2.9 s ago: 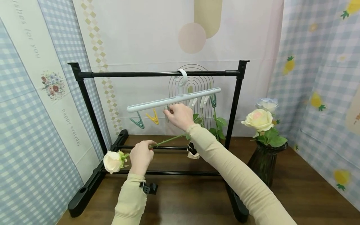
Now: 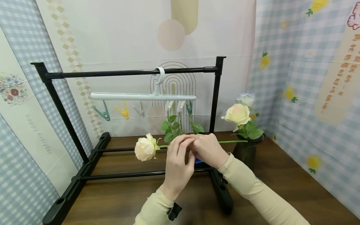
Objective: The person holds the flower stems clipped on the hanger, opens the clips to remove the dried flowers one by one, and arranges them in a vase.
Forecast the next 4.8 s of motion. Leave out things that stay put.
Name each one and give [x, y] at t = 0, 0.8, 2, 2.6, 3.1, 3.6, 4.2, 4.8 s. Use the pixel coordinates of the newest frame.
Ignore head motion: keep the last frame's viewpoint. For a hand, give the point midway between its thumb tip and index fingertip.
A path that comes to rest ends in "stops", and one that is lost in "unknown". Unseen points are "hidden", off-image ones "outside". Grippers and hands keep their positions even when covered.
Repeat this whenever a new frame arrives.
large pale peach rose: [146, 148] [176, 101] [265, 77] [264, 95] [260, 98] [257, 109] [253, 116] [255, 118]
left hand: [193, 145] [231, 153] [245, 141] [245, 142] [245, 142] [245, 142] [244, 143] [235, 143]
right hand: [191, 144] [215, 121] [254, 113] [253, 125] [251, 126] [250, 129] [250, 139] [234, 141]

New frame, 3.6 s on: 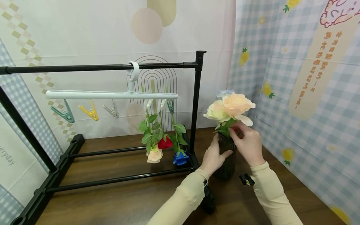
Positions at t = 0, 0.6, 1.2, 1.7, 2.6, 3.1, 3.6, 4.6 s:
large pale peach rose: [237, 106] [234, 114] [236, 117] stops
peach rose with leafy stem: [154, 155] [154, 155] [154, 155] [154, 155] [155, 155] [160, 160] [157, 163] [101, 168]
left hand: [226, 140] [226, 141] [216, 141] [175, 125] [151, 114] [152, 116] [151, 118] [143, 130]
right hand: [231, 128] [231, 138] [215, 141] [197, 130] [155, 110] [150, 103] [148, 104] [153, 108]

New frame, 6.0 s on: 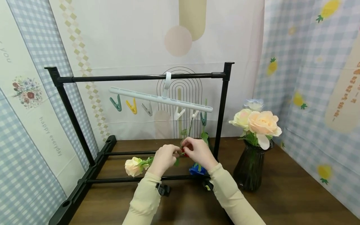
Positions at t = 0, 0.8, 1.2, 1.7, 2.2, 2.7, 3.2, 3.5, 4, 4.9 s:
peach rose with leafy stem: [134, 167] [137, 163] [140, 160] [146, 159] [159, 140] [195, 95] [223, 78] [227, 79] [258, 82] [262, 104]
right hand: [184, 147] [188, 159] [191, 160] [198, 157] [215, 146] [240, 131] [247, 126] [250, 126] [257, 131] [254, 139]

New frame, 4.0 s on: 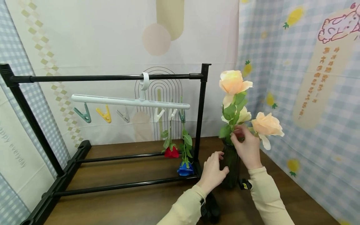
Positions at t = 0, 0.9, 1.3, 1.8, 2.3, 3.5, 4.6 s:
peach rose with leafy stem: [234, 84] [239, 104] [225, 107] [227, 122] stops
left hand: [227, 159] [231, 154] [229, 155] [230, 154] [225, 161] [171, 128] [174, 130]
right hand: [234, 131] [232, 138] [229, 140] [230, 144] [212, 150] [176, 124] [172, 120]

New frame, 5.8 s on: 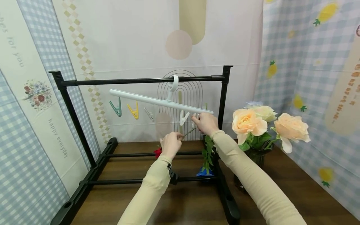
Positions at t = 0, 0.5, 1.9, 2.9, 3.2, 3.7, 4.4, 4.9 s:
red rose: [159, 153] [149, 148] [169, 149] [198, 146] [207, 134] [224, 123] [237, 113] [244, 113]
right hand: [196, 122] [196, 123] [201, 145] [234, 147] [241, 138] [247, 138] [253, 133] [255, 134]

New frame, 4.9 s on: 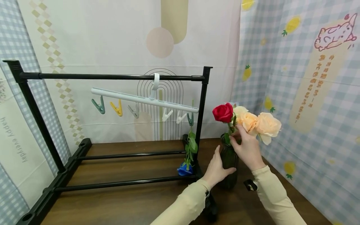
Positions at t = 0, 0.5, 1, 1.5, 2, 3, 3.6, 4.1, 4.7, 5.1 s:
red rose: [223, 113] [224, 121] [223, 136] [226, 137] stops
dark blue rose: [184, 170] [184, 170] [184, 170] [184, 170] [184, 170] [184, 170] [180, 174] [180, 171] [165, 168] [136, 159]
pale blue clip hanger: [148, 101] [148, 101] [148, 101] [148, 101] [148, 101] [148, 101] [142, 101] [139, 102] [144, 103] [144, 103]
teal green clip: [191, 119] [191, 119] [191, 119] [191, 119] [191, 119] [191, 120] [184, 121] [184, 116] [188, 115] [187, 118]
left hand: [228, 155] [228, 156] [228, 156] [223, 156] [201, 148] [186, 142] [180, 140] [182, 138] [175, 134] [166, 138]
right hand: [233, 132] [234, 137] [235, 140] [227, 154] [200, 142] [192, 120] [181, 121] [181, 118] [186, 116] [186, 120]

